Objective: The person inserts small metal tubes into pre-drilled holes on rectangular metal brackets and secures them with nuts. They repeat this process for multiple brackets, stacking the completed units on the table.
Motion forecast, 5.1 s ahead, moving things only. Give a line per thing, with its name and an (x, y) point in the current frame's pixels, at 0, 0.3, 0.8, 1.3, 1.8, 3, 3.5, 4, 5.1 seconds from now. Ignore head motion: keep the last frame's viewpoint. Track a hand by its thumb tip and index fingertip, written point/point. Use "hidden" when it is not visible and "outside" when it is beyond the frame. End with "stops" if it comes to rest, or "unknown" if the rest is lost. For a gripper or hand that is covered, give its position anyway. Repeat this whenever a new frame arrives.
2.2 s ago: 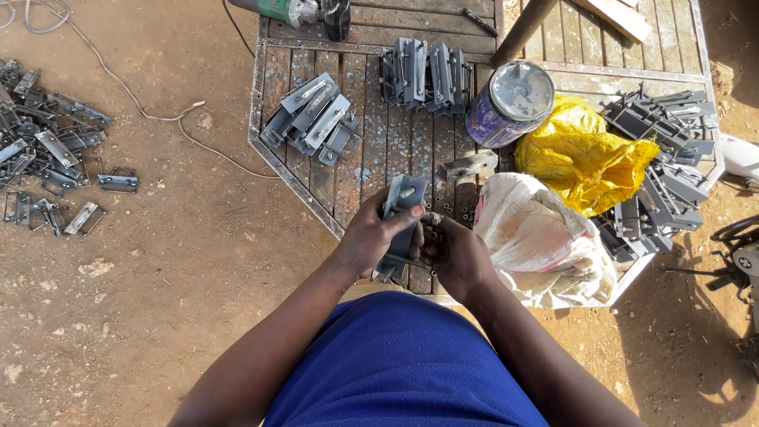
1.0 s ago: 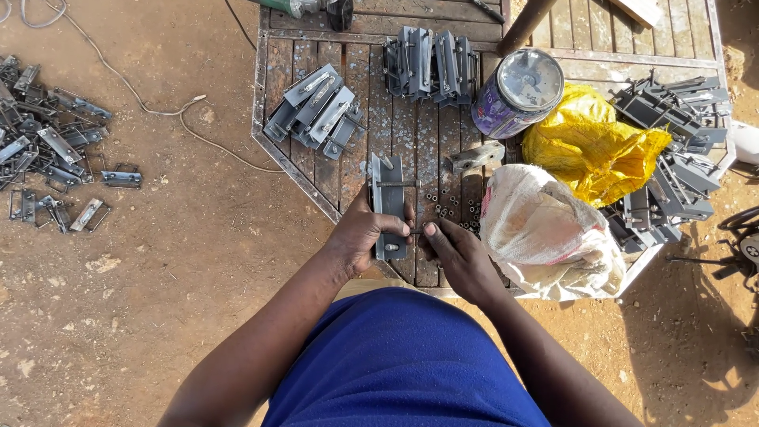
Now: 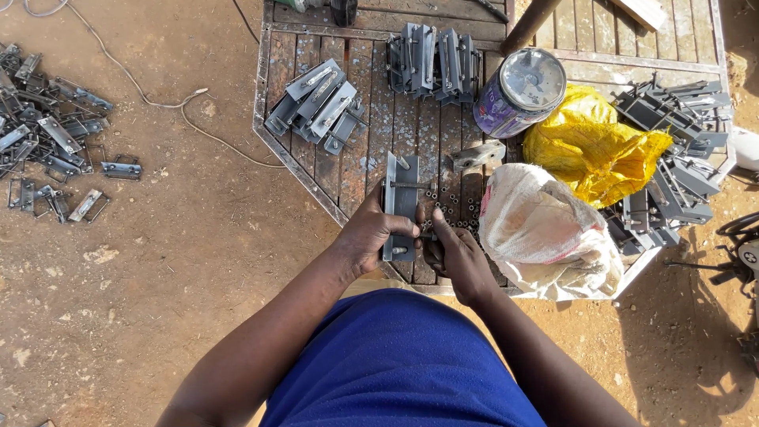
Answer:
grey metal bracket with bolts: (401, 208) (402, 207) (409, 205) (409, 206) (409, 205) (414, 238) (417, 238) (419, 237) (417, 228)
left hand: (419, 235)/(411, 193) (422, 232)/(413, 194) (430, 229)/(423, 193) (431, 226)/(423, 193) (383, 170)/(418, 175) (401, 198)/(403, 197) (408, 197)/(411, 192) (415, 197)/(419, 188) (415, 187)/(420, 178)
right hand: (436, 210)/(437, 254) (433, 230)/(427, 239) (444, 204)/(445, 247) (436, 235)/(441, 227) (461, 236)/(455, 222) (457, 208)/(457, 205) (442, 202)/(441, 191) (454, 204)/(452, 201) (452, 178)/(439, 202)

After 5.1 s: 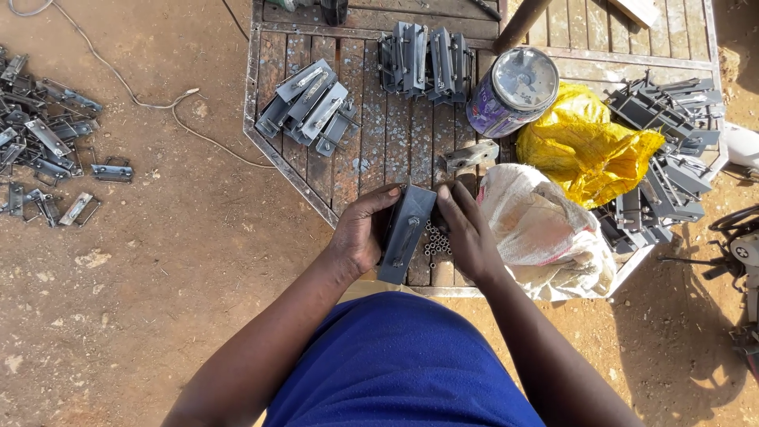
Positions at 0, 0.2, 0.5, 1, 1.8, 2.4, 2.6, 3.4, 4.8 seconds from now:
grey metal bracket with bolts: (406, 234) (408, 236) (404, 234) (405, 235) (382, 211) (389, 202) (393, 201) (418, 203) (402, 176)
left hand: (404, 193)/(409, 183) (405, 197)/(411, 186) (403, 195)/(411, 184) (402, 194)/(412, 184) (377, 178)/(365, 183) (388, 169)/(379, 173) (395, 169)/(381, 171) (424, 173)/(412, 175) (409, 147)/(398, 151)
right hand: (440, 185)/(428, 208) (441, 177)/(447, 226) (438, 185)/(428, 218) (437, 179)/(448, 223) (430, 236)/(427, 224) (414, 247)/(402, 230) (408, 248)/(402, 236) (450, 239)/(446, 238) (434, 211)/(430, 219)

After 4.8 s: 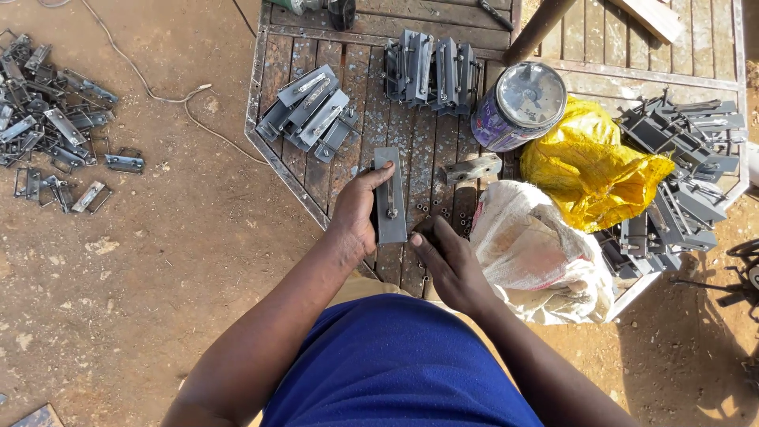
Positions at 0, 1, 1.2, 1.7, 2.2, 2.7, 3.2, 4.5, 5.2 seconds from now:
grey metal bracket with bolts: (390, 196) (376, 175) (372, 172) (376, 174) (375, 170) (376, 162) (377, 164) (426, 126) (443, 66)
left hand: (397, 169)/(389, 169) (375, 138)/(376, 125) (369, 133)/(374, 120) (373, 139)/(382, 111) (372, 134)/(377, 104) (363, 124)/(369, 129) (363, 125)/(370, 137) (401, 77)/(411, 85) (342, 118)/(315, 100)
right hand: (416, 237)/(413, 245) (405, 186)/(390, 228) (378, 217)/(380, 205) (386, 196)/(383, 235) (397, 189)/(395, 229) (389, 212)/(390, 207) (385, 205)/(389, 204) (402, 127)/(433, 110) (417, 66)/(453, 59)

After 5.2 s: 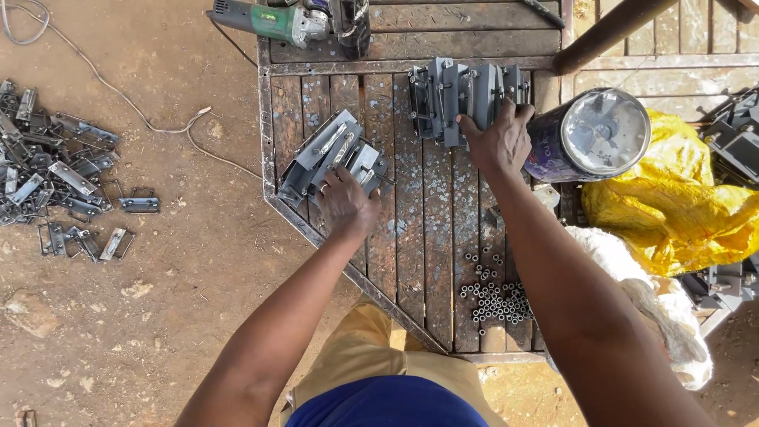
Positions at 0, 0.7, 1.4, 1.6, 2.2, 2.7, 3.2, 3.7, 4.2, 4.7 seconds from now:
grey metal bracket with bolts: (359, 166) (358, 172) (406, 279) (409, 307) (400, 325) (416, 322) (419, 322) (434, 355) (447, 384) (449, 372)
small metal nut: hidden hidden hidden hidden hidden hidden (471, 334) (488, 369) (504, 395) (473, 402)
left hand: (377, 193)/(343, 174) (374, 200)/(364, 181) (429, 273)/(427, 275) (434, 300)/(431, 306) (430, 328)/(423, 320) (438, 315)/(441, 313) (436, 316)/(437, 317) (461, 363)/(464, 363) (489, 405)/(492, 419) (479, 406)/(476, 399)
right hand: (461, 119)/(505, 103) (495, 113)/(514, 110) (503, 274)/(511, 274) (497, 264)/(508, 255) (523, 272)/(512, 270) (494, 260)/(498, 258) (474, 346)/(470, 327) (494, 379)/(488, 366) (509, 405)/(509, 391) (512, 411)/outside

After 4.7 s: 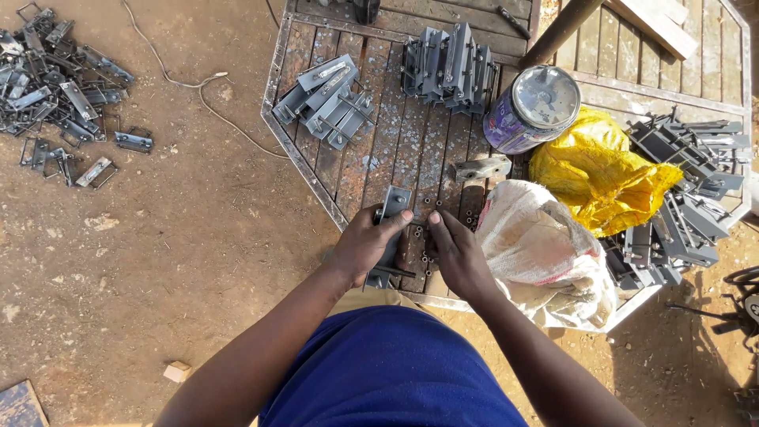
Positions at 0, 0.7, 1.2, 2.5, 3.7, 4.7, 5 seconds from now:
grey metal bracket with bolts: (389, 236) (324, 194) (307, 186) (329, 186) (331, 174) (331, 169) (331, 168)
small metal nut: (402, 206) (359, 189) hidden (373, 183) (362, 154) (364, 148) (365, 144)
left hand: (406, 208)/(406, 220) (341, 172)/(345, 181) (332, 166)/(337, 179) (350, 165)/(362, 178) (350, 196)/(339, 164) (350, 193)/(343, 157) (351, 188)/(346, 154)
right hand: (432, 216)/(428, 243) (338, 193)/(352, 189) (341, 182)/(344, 189) (384, 183)/(373, 184) (358, 204)/(356, 193) (358, 200)/(358, 197) (346, 200)/(360, 186)

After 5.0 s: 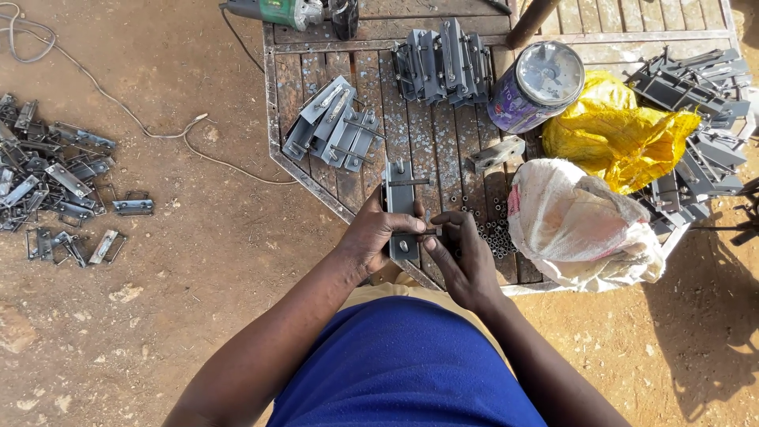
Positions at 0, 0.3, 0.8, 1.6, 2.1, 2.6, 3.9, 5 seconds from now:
grey metal bracket with bolts: (401, 212) (403, 215) (406, 220) (412, 224) (415, 238) (418, 246) stops
small metal nut: (429, 181) (431, 184) (438, 194) hidden hidden hidden hidden hidden
left hand: (428, 228)/(409, 194) (426, 223)/(411, 196) (429, 233)/(418, 206) (397, 189)/(408, 185) (403, 188)/(413, 194) (420, 197)/(426, 204) (419, 192)/(426, 200) (425, 200)/(432, 208)
right hand: (427, 242)/(435, 223) (443, 234)/(437, 226) (434, 244)/(435, 240) (455, 250)/(450, 238) (464, 227)/(458, 224) (440, 228)/(439, 211) (456, 215)/(452, 207) (463, 214)/(448, 233)

